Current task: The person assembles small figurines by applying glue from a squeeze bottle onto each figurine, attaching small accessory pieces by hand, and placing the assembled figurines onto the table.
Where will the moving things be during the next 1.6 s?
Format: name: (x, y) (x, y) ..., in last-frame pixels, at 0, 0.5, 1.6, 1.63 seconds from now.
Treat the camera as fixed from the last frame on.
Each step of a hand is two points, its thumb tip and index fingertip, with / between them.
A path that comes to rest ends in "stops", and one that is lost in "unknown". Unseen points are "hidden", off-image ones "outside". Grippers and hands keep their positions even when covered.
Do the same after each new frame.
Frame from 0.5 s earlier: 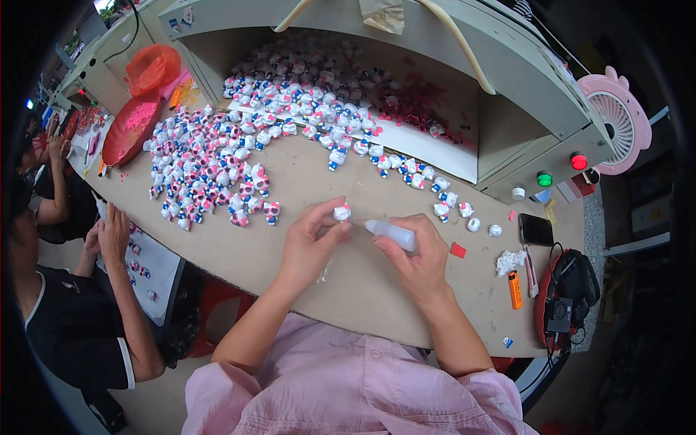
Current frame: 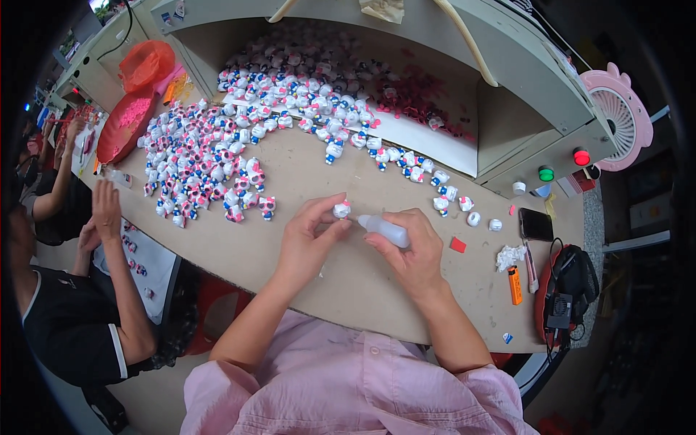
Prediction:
translucent glue squeeze bottle: (386, 228) (389, 229) (419, 158) (414, 148)
right hand: (364, 239)/(386, 219) (367, 238)/(390, 219) (396, 161)/(404, 155) (395, 152)/(402, 145)

